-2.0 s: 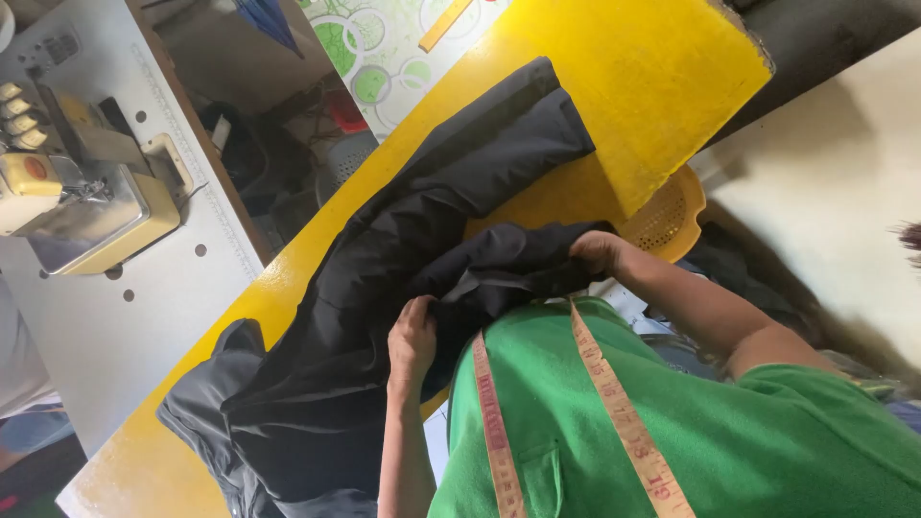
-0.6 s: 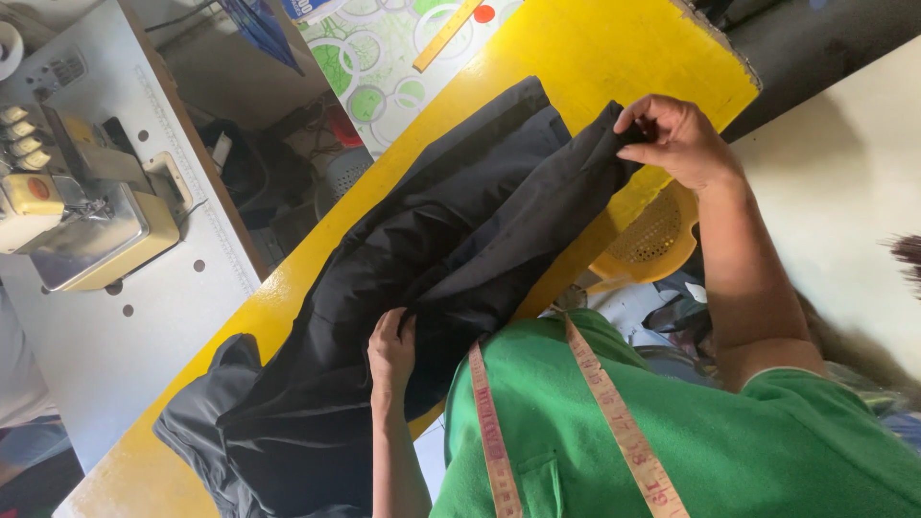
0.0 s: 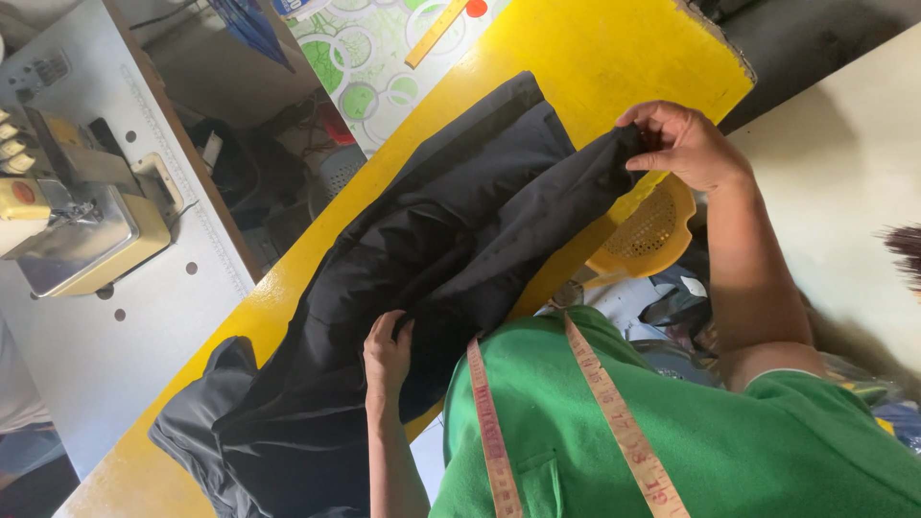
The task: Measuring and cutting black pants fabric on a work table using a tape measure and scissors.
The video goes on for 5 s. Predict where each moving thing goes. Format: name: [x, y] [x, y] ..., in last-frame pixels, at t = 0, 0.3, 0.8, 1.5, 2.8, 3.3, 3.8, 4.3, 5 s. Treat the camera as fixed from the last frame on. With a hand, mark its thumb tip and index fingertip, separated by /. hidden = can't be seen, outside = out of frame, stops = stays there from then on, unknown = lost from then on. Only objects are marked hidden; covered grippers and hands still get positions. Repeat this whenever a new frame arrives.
black pants: [381, 292] [380, 293] [378, 293] [391, 291] [397, 328] [412, 304] [296, 244] [358, 321] [374, 300]
left hand: [408, 322]/[405, 313] [407, 321]/[403, 312] [421, 344]/[412, 328] [332, 346]/[324, 325] [239, 419]/[231, 393] [266, 420]/[265, 411] outside [304, 488]/[307, 471] [508, 203]/[506, 180]
right hand: [623, 170]/[617, 122] [626, 166]/[620, 125] [633, 158]/[633, 127] [568, 89]/[575, 83] unknown

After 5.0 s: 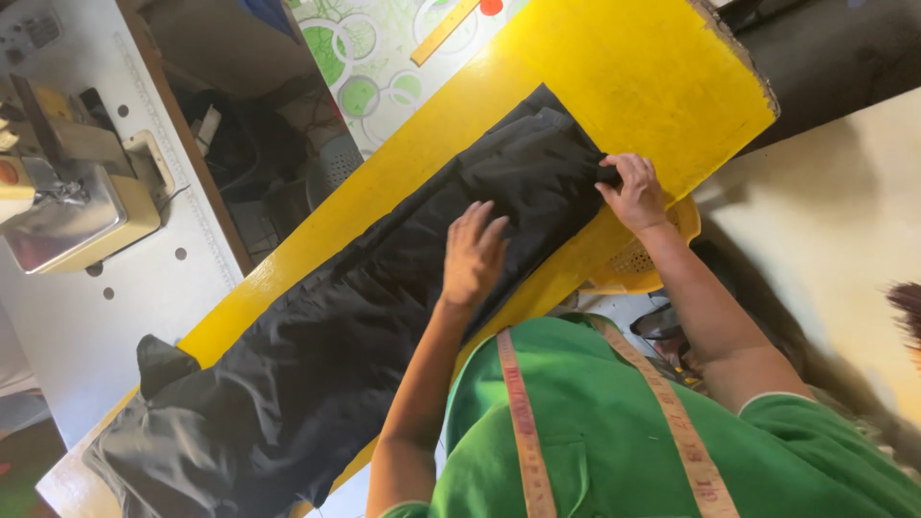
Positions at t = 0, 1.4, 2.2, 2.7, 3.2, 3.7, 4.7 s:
black pants: [360, 317] [371, 287] [405, 281] [394, 280] [388, 278] [390, 273] [406, 267]
left hand: [501, 240]/[500, 219] [547, 220]/[539, 185] [548, 220]/[541, 184] [548, 223]/[540, 187] [556, 174]/[541, 175] [549, 142]/[547, 120] [538, 102]/[536, 96]
right hand: [597, 187]/[602, 165] [533, 96]/[535, 88] [530, 92]/[536, 80] [592, 158]/[591, 140] [579, 166]/[579, 152] [580, 179]/[577, 155] [620, 172]/[621, 171]

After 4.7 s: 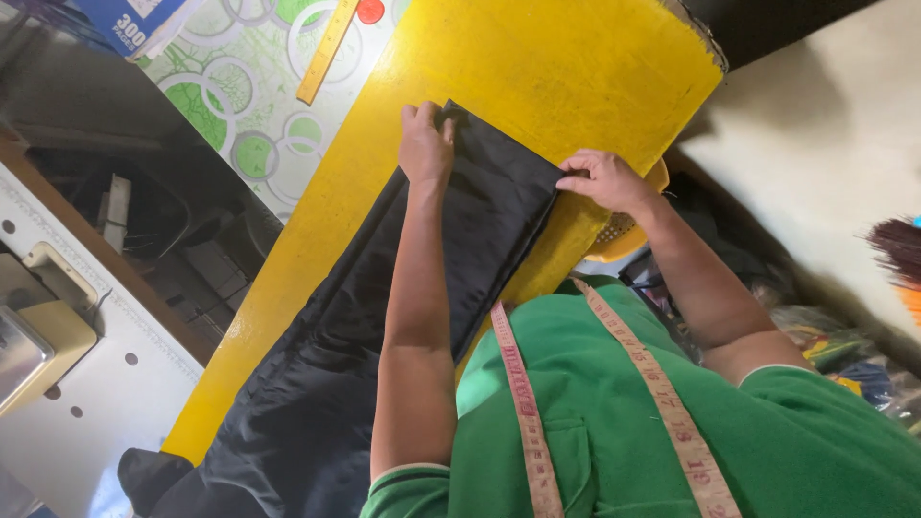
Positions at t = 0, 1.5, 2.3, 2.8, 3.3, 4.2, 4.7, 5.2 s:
black pants: [353, 345] [343, 355] [343, 352] [341, 359] [336, 361] [341, 354] stops
left hand: [451, 119]/[446, 113] [461, 149]/[467, 135] [487, 162]/[486, 154] [473, 117]/[449, 91] [452, 114]/[445, 115] [442, 119]/[439, 116] [483, 157]/[456, 122] [417, 247]/[376, 220]
right hand: [557, 183]/[559, 179] [472, 155]/[470, 138] [492, 163]/[499, 149] [560, 185]/[565, 177] [551, 180]/[561, 179] [547, 184]/[549, 169] [477, 153]/[458, 136] [432, 178]/[417, 130]

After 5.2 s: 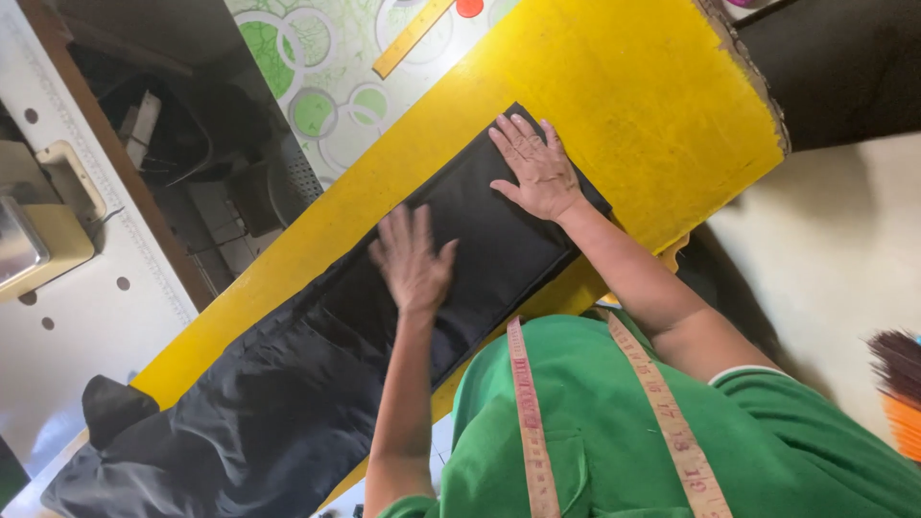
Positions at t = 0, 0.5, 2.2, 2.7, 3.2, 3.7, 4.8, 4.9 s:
pink tape measure: [665, 407] [665, 407] [768, 466] outside [285, 506] [313, 385] [410, 366] [394, 367]
left hand: [454, 243]/[422, 206] [499, 204]/[492, 169] outside unknown
right hand: [490, 179]/[489, 130] [511, 163]/[500, 129] [816, 492]/[802, 491] [850, 431]/[825, 432] unknown

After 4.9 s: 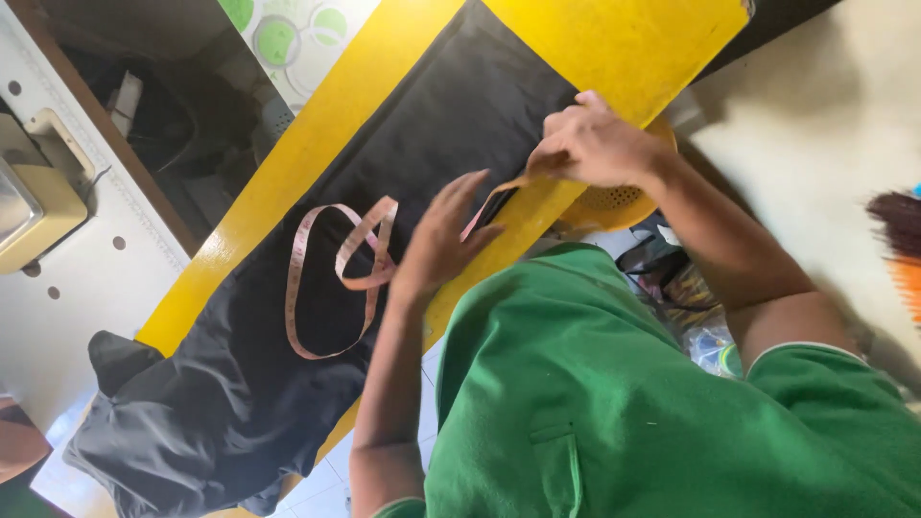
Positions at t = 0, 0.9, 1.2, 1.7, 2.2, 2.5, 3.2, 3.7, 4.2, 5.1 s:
black pants: [334, 266] [334, 266] [342, 261] [347, 261] [347, 255] [347, 258] [348, 256] [349, 253] stops
pink tape measure: [377, 252] [390, 221] [452, 232] [462, 250] [393, 222] [392, 221] [387, 229] [382, 228] [385, 233] [391, 241]
left hand: [495, 226]/[481, 177] [487, 59]/[493, 42] [473, 18]/[461, 1] [476, 19]/[470, 11] [555, 85]/[555, 65] [553, 81]/[552, 72] [506, 23]/[505, 3] [477, 11]/[475, 11] [482, 14]/[477, 15] [506, 48]/[486, 18]
right hand: [544, 170]/[530, 170] [592, 67]/[578, 64] [579, 99]/[580, 87] [577, 100]/[583, 99] [567, 76]/[568, 71] [566, 74]/[564, 69] [572, 99]/[581, 94] [572, 100]/[578, 95] [577, 105]/[591, 105] [573, 109]/[588, 96]

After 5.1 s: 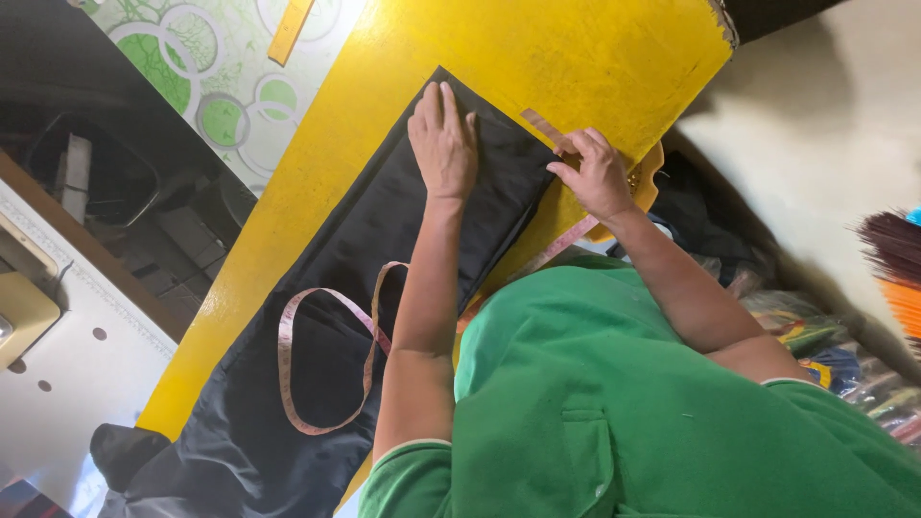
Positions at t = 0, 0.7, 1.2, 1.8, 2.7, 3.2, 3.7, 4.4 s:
pink tape measure: [374, 327] [372, 330] [373, 330] [372, 328] [377, 328] [376, 330] [376, 329] [477, 259]
left hand: [470, 109]/[444, 83] [474, 117]/[451, 93] [471, 116]/[447, 89] [463, 117]/[444, 82] [502, 125]/[447, 84] [502, 126]/[447, 86] [479, 124]/[438, 89] [454, 300]/[443, 296]
right hand: [547, 167]/[563, 155] [484, 112]/[476, 99] [485, 115]/[472, 93] [485, 121]/[482, 108] [548, 174]/[554, 154] [548, 176]/[559, 157] [578, 152]/[580, 143] [788, 6]/[798, 4]

